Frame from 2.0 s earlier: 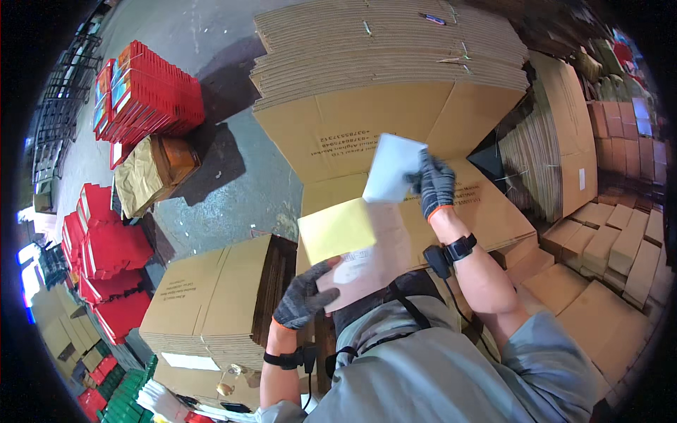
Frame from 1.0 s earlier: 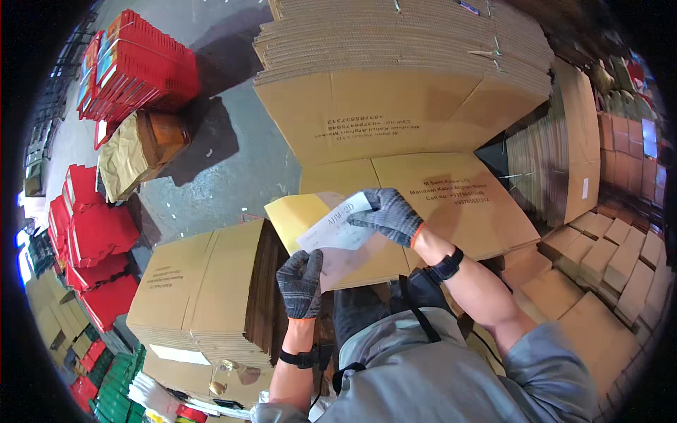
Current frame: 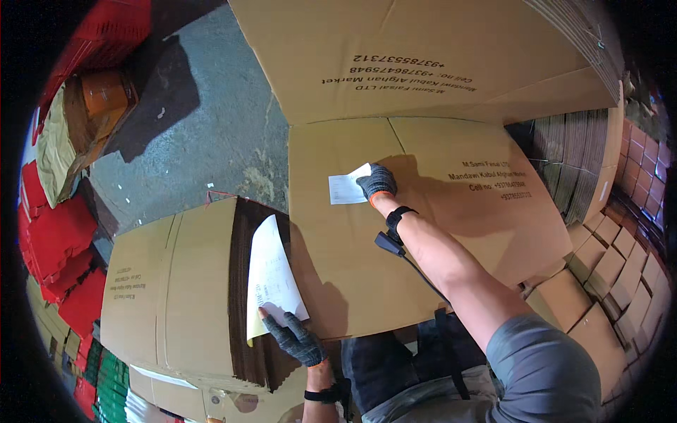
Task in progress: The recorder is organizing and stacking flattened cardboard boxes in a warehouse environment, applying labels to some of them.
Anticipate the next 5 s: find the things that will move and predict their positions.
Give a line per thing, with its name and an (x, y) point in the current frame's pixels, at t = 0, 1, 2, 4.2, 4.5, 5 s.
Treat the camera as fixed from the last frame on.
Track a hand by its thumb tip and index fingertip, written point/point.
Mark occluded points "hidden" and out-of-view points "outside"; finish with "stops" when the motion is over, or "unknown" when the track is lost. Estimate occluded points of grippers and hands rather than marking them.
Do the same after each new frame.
yellow label backing sheet: (272, 277) (281, 266) (350, 321) (271, 286) (277, 278) (275, 287)
white printed label: hidden hidden outside (343, 196) (353, 192) (398, 207)
flattened printed cardboard box: (413, 222) (419, 214) (401, 71) stops
flattened printed cardboard box: hidden hidden (425, 220) (425, 220) (425, 220) (540, 270)
left hand: (284, 317)/(261, 310) (288, 307)/(266, 297) (314, 349)/(274, 319) (290, 329)/(274, 326) (286, 327)/(271, 321) (279, 302)/(264, 291)
right hand: (358, 180)/(365, 172) (432, 210)/(445, 187) (334, 337)/(319, 312) (338, 177)/(351, 152) (350, 200)/(360, 176) (507, 273)/(513, 247)

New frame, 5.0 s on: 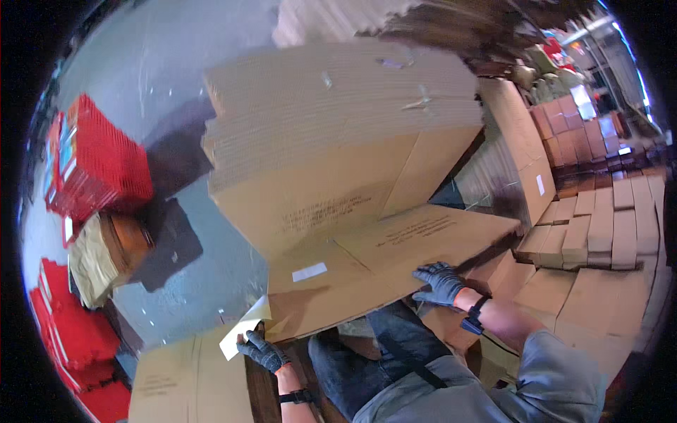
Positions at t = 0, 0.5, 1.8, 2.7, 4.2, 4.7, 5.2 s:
yellow label backing sheet: (245, 327) (236, 353) (429, 379) (527, 286) (474, 276) (470, 261) (530, 299)
flattened printed cardboard box: (381, 264) (445, 173) (445, 240) (481, 258) (423, 287) (408, 295) (394, 346)
stack of flattened cardboard boxes: (344, 137) (344, 137) (377, 205) (424, 220) (411, 247) (398, 260) (359, 294)
left hand: (247, 333)/(240, 332) (254, 375)/(233, 382) (447, 391)/(435, 398) (531, 290)/(525, 290) (474, 245)/(475, 259) (465, 231)/(468, 247) (551, 282)/(550, 287)
right hand: (418, 293)/(417, 273) (409, 172)/(409, 146) (469, 198)/(449, 165) (503, 198)/(486, 173) (324, 255)/(289, 214) (308, 282)/(263, 261) (501, 335)/(484, 339)

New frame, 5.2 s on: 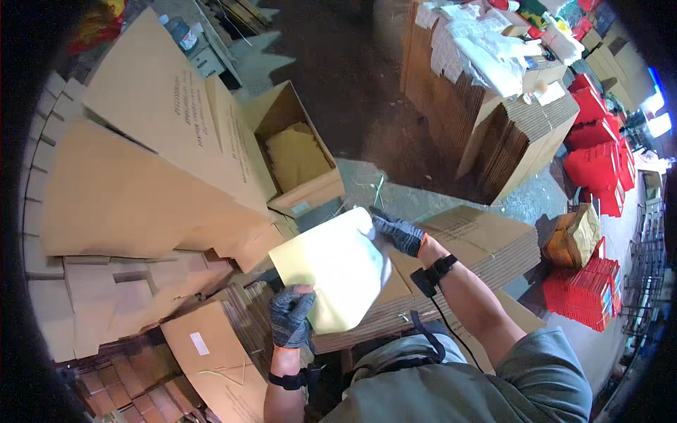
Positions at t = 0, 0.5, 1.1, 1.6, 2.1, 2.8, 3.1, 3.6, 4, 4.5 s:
yellow label backing sheet: (333, 270) (387, 279) (416, 289) (390, 272) (386, 300) (367, 311) (381, 329) (371, 332) (367, 331) (334, 318)
white printed label: hidden hidden hidden (428, 202) (361, 239) (364, 246) (358, 274) (355, 275) (348, 279) (339, 282)
white printed label: hidden hidden hidden (412, 262) hidden hidden hidden hidden hidden (336, 299)
left hand: (308, 297)/(309, 290) (360, 288)/(354, 268) (403, 255)/(396, 249) (351, 264)/(336, 251) (368, 263)/(365, 258) (366, 324)/(363, 322) (369, 346)/(372, 333) (354, 353)/(356, 340) (349, 351)/(351, 342) (317, 326)/(319, 328)
right hand: (373, 224)/(369, 211) (394, 242)/(393, 229) (408, 255)/(397, 242) (455, 194)/(449, 198) (379, 272)/(374, 254) (369, 242)/(369, 242) (362, 270)/(370, 265) (358, 271)/(366, 266) (344, 281)/(350, 266) (457, 255)/(467, 249)

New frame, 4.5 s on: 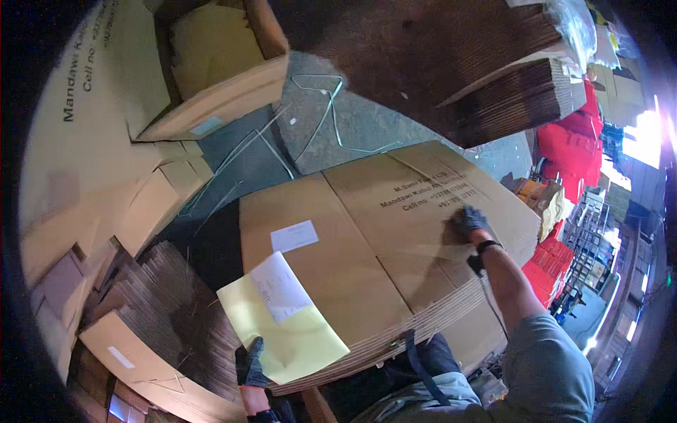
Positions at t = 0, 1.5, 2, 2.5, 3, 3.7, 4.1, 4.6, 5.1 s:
yellow label backing sheet: (281, 319) (282, 336) (272, 327) (243, 365) (344, 364) (318, 352) (285, 366) (345, 353) (343, 350)
white printed label: (280, 287) (264, 309) (257, 299) (227, 323) (361, 332) (323, 369) (254, 256) (287, 250) (286, 250)
flattened printed cardboard box: (376, 243) (356, 221) (360, 216) (303, 151) (272, 113) stops
stack of flattened cardboard boxes: (407, 323) (411, 305) (398, 331) stops
left hand: (260, 340)/(261, 336) (267, 353)/(268, 350) (250, 346)/(251, 340) (242, 420)/(228, 407) (307, 388)/(300, 362) (305, 376)/(299, 353) (288, 381)/(285, 375) (333, 381)/(327, 375) (334, 382)/(328, 373)
right hand: (452, 220)/(463, 212) (500, 168)/(500, 147) (422, 290)/(410, 268) (333, 196)/(304, 160) (332, 342)/(279, 321) (325, 336)/(301, 327) (261, 242)/(256, 227) (286, 244)/(291, 223) (288, 246)/(293, 220)

